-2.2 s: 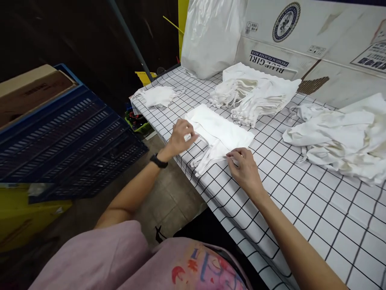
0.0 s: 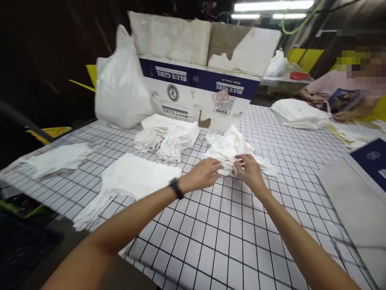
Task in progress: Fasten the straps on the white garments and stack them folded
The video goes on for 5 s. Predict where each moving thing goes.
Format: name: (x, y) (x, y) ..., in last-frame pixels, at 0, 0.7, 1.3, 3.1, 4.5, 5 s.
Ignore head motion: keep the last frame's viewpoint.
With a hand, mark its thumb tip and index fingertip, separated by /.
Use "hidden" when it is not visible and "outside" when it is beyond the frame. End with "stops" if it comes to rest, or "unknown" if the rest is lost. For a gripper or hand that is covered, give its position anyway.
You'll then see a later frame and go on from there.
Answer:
white strappy camisole top: (229, 160) (251, 155) (339, 253) hidden hidden (242, 225)
left hand: (223, 175)/(227, 170) (255, 149)/(242, 152) unknown
right hand: (236, 161)/(235, 159) (262, 149)/(262, 149) outside/(348, 212) unknown

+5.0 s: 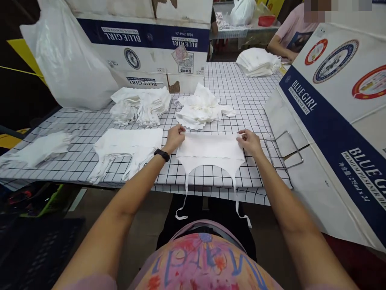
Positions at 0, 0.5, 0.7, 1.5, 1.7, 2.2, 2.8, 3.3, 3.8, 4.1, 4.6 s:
left hand: (182, 138)/(185, 132) (215, 155)/(218, 148) (237, 161)/(242, 152) (245, 170)/(249, 154) (245, 170)/(250, 153) (245, 160)/(249, 147) (221, 156)/(222, 155) (221, 151)/(221, 154) stops
right hand: (237, 138)/(237, 134) (240, 161)/(236, 156) (250, 184)/(248, 185) (244, 219)/(239, 224) (253, 241)/(247, 242) (265, 238)/(257, 224) (233, 167)/(232, 168) (226, 156)/(227, 159) (220, 151)/(223, 157) (221, 152)/(224, 156) (223, 153)/(225, 156)

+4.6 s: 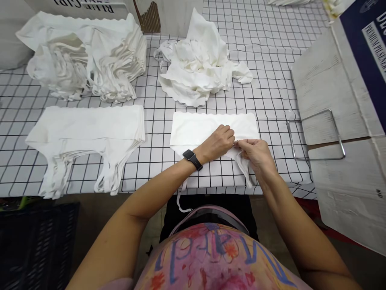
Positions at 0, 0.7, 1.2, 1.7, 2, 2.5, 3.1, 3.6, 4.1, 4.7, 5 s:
white strappy camisole top: (215, 135) (214, 135) (215, 135) (214, 135) (215, 136) (221, 140) (221, 146) (219, 151) (218, 159) (220, 149) (218, 143)
left hand: (233, 138)/(227, 145) (233, 138)/(228, 145) (233, 138)/(228, 145) (233, 138)/(228, 146) (232, 138)/(227, 145) (212, 141)/(222, 134) (196, 166)/(195, 150) (196, 165)/(194, 148) (197, 166)/(194, 149) (184, 152)/(188, 145) (194, 149)/(195, 142)
right hand: (235, 144)/(238, 149) (236, 144)/(238, 147) (237, 143)/(240, 147) (236, 145)/(238, 149) (240, 153)/(241, 162) (263, 199)/(260, 189) (178, 204)/(178, 207) (215, 251)/(210, 251) (245, 277)/(227, 258) (216, 198)/(213, 194) (208, 168)/(207, 166)

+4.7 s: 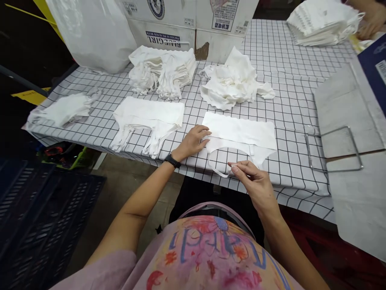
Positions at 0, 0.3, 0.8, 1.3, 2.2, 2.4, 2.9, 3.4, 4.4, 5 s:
left hand: (208, 139)/(212, 135) (216, 139)/(218, 135) (222, 134)/(221, 135) (223, 132)/(221, 134) (222, 133)/(220, 139) (222, 133)/(219, 139) (220, 131)/(219, 136) (219, 134)/(219, 137) (220, 146)/(224, 135) (236, 138)/(234, 121)
right hand: (231, 167)/(229, 166) (227, 147)/(226, 149) (224, 136)/(224, 141) (223, 130)/(224, 135) (219, 132)/(224, 138) (218, 132)/(227, 139) (219, 130)/(224, 142) (253, 145)/(251, 144) (259, 151)/(257, 139) (248, 135)/(253, 125)

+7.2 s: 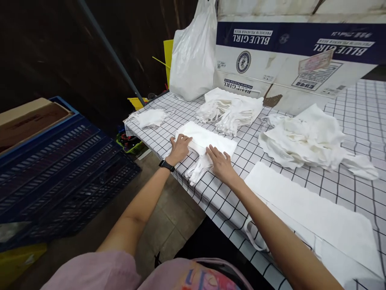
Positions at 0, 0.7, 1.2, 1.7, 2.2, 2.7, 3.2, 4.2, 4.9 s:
white strappy camisole top: (308, 222) (308, 222) (308, 222) (310, 212) outside (348, 254) (183, 158) (208, 144) (207, 144)
left hand: (184, 147)/(193, 139) (200, 137)/(197, 129) (254, 162)/(253, 158) (264, 169)/(265, 167) (272, 160)/(269, 156) (189, 132)/(193, 126) (159, 123)/(160, 119) (190, 120)/(192, 118) (189, 125)/(191, 118)
right hand: (220, 166)/(208, 150) (256, 197)/(251, 180) outside (369, 224)/(369, 221) outside unknown

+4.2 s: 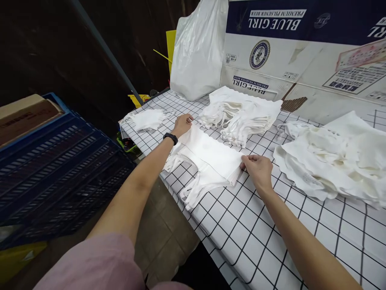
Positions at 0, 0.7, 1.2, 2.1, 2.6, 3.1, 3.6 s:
white strappy camisole top: (210, 156) (210, 156) (209, 159) (203, 163) (205, 163) (205, 162) (205, 159)
left hand: (191, 124)/(193, 122) (189, 129)/(193, 121) (189, 130)/(193, 122) (166, 160)/(168, 159) (167, 175)/(168, 173) (165, 173)/(166, 170) (213, 188)/(216, 192)
right hand: (244, 159)/(242, 164) (245, 158)/(243, 164) (244, 159)/(244, 163) (245, 159)/(247, 161) (245, 160)/(246, 161) (245, 160)/(246, 161) (257, 181)/(256, 185)

